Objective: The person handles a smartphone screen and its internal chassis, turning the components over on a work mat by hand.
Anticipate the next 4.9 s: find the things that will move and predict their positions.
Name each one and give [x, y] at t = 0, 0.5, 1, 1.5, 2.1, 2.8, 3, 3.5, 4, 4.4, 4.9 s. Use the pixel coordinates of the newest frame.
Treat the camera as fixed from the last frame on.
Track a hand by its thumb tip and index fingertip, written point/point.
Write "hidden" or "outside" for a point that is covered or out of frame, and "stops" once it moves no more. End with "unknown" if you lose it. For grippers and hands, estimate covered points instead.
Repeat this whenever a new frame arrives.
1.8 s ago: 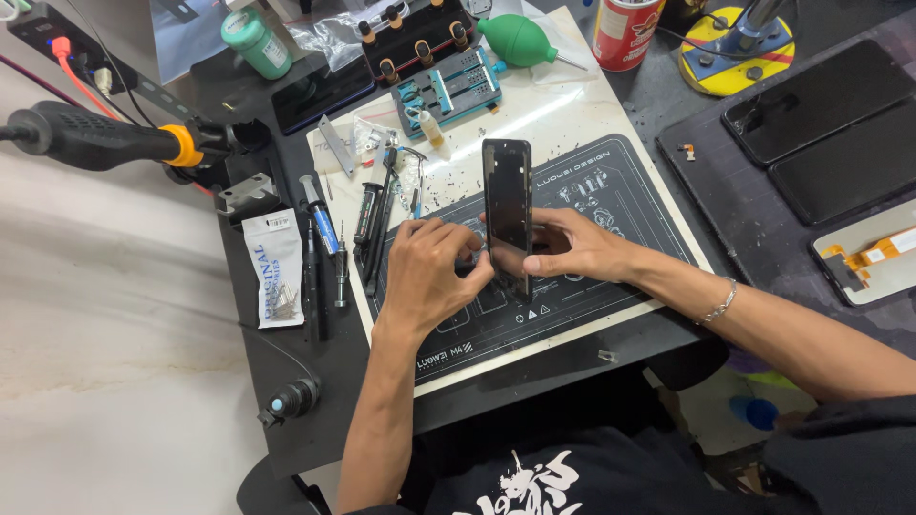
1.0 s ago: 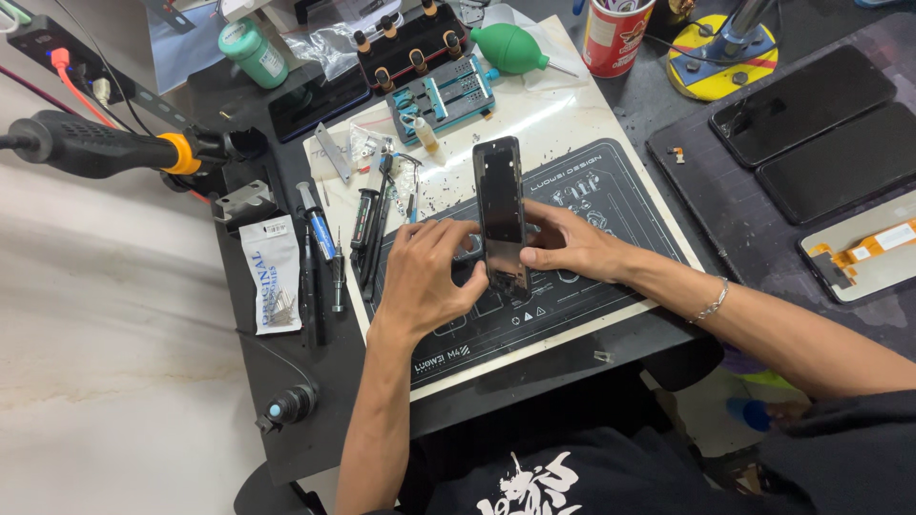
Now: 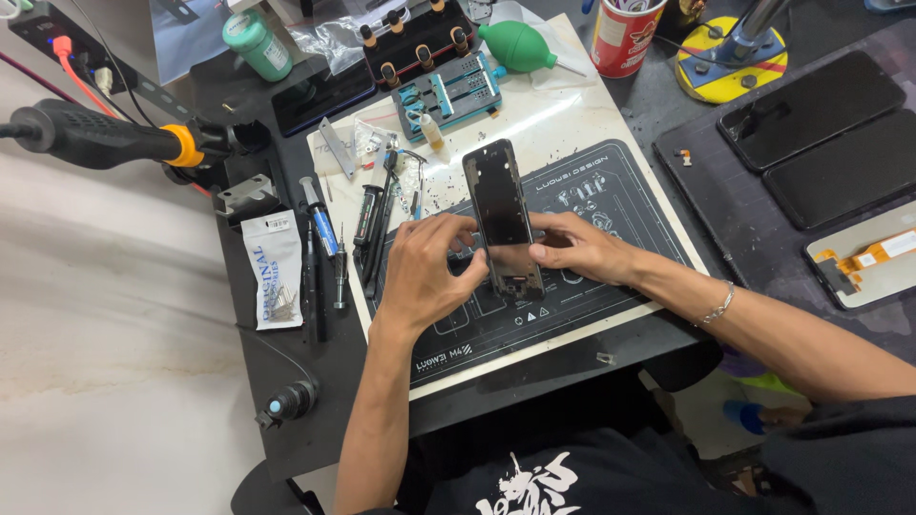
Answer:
left hand: [480, 254]/[473, 232] [476, 245]/[470, 235] [469, 239]/[468, 223] [476, 252]/[472, 225] [477, 251]/[472, 245] [472, 236]/[468, 238] [475, 240]/[472, 235] stops
right hand: [536, 253]/[499, 234] [534, 262]/[496, 243] [530, 242]/[499, 240] [532, 229]/[501, 241] [528, 236]/[497, 241] [530, 243]/[498, 226] [529, 239]/[498, 225] [525, 244]/[494, 228] [528, 243]/[495, 231] [526, 251]/[494, 236] [528, 253]/[496, 244]

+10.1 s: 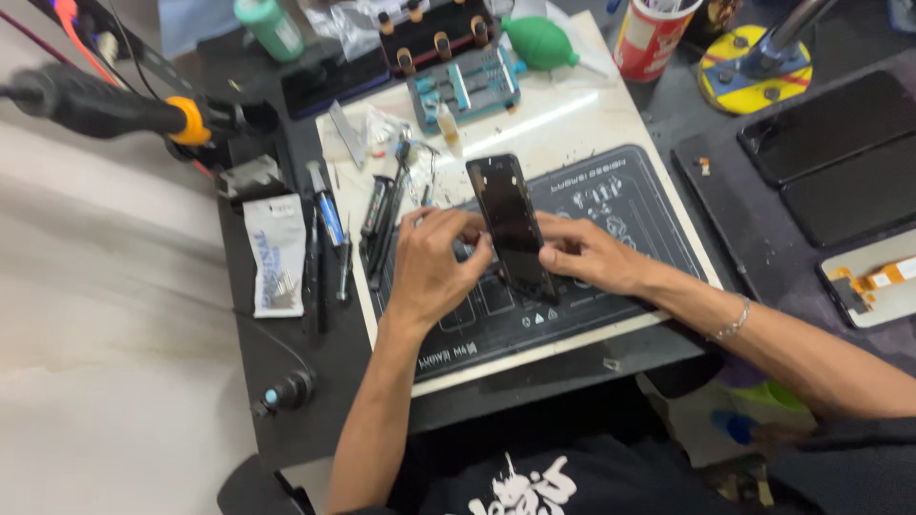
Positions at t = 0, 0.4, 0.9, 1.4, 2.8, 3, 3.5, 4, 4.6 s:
black smartphone chassis: [512, 229] [513, 237] [512, 233] [512, 241] [523, 243] [528, 248] [533, 235] stops
left hand: [487, 240]/[483, 236] [486, 242]/[482, 235] [484, 245]/[480, 240] [467, 230]/[459, 206] [463, 229]/[458, 211] [461, 225]/[460, 215] [471, 231]/[467, 208] [465, 214]/[470, 209] [475, 223]/[474, 211]
right hand: [541, 259]/[511, 244] [546, 256]/[513, 243] [541, 257]/[509, 242] [547, 260]/[510, 248] [562, 252]/[513, 243] [563, 258]/[515, 260] [572, 243]/[517, 251] [569, 234]/[520, 268] [569, 234]/[519, 267]

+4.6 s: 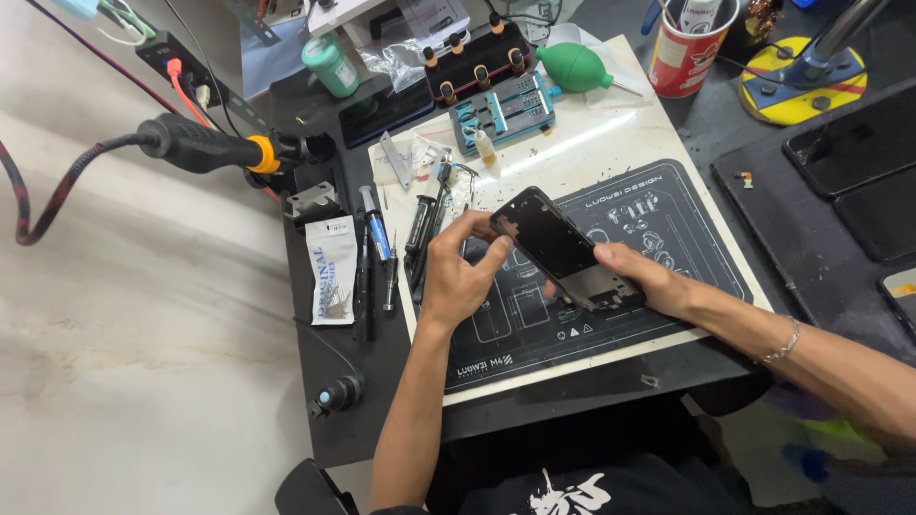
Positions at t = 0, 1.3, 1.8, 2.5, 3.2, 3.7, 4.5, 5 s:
left hand: [508, 240]/[506, 228] [506, 232]/[506, 223] [508, 237]/[506, 223] [514, 247]/[509, 201] [523, 263]/[511, 200] [527, 264]/[516, 207] [537, 289]/[515, 201] [539, 298]/[509, 205]
right hand: [601, 251]/[552, 283] [602, 233]/[547, 258] [603, 236]/[548, 259] [593, 253]/[550, 255] [581, 270]/[545, 243] [577, 272]/[542, 240] [580, 271]/[550, 235] [583, 273]/[553, 233]

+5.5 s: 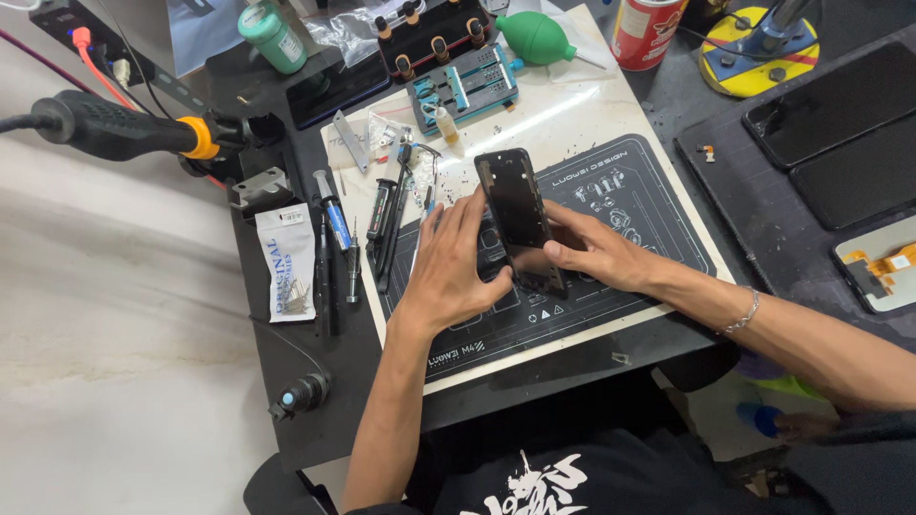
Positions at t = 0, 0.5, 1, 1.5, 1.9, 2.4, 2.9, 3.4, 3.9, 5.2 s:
black smartphone chassis: [520, 223] [527, 215] [527, 212] [529, 213] [531, 211] [545, 201] [556, 218] [544, 224] [503, 281] [521, 261]
left hand: [506, 274]/[477, 189] [504, 266]/[501, 218] [504, 252]/[496, 201] [505, 255]/[494, 199] [505, 269]/[494, 200] [488, 240]/[488, 237] [485, 246]/[484, 229] [464, 220]/[470, 217] [446, 209]/[451, 204] [462, 224]/[466, 200]
right hand: [546, 252]/[520, 205] [554, 245]/[529, 190] [547, 253]/[526, 187] [549, 252]/[528, 186] [548, 249]/[531, 181] [551, 257]/[533, 184] [538, 277]/[527, 190] [531, 279]/[528, 199] [555, 212]/[502, 229] [554, 284]/[498, 244]

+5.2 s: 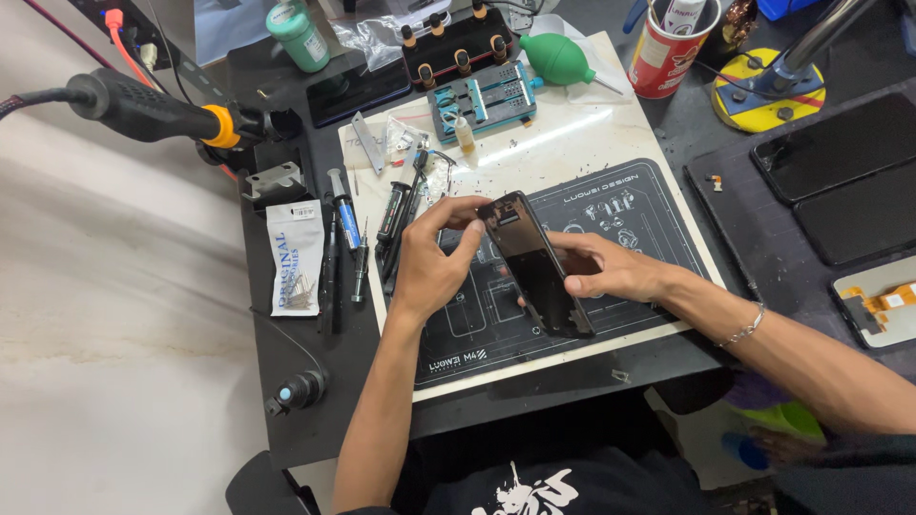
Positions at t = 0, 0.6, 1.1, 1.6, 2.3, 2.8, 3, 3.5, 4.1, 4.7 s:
left hand: [479, 226]/[485, 202] [492, 249]/[492, 183] [492, 241]/[488, 183] [507, 248]/[501, 181] [500, 233]/[497, 182] [492, 230]/[492, 184] [490, 233]/[494, 184] [496, 249]/[493, 185] [484, 227]/[485, 195] [498, 243]/[490, 198]
right hand: [569, 290]/[511, 249] [555, 291]/[516, 240] [549, 301]/[522, 238] [560, 298]/[524, 237] [555, 295]/[526, 235] [551, 290]/[522, 236] [549, 290]/[518, 238] [551, 295]/[517, 240] stops

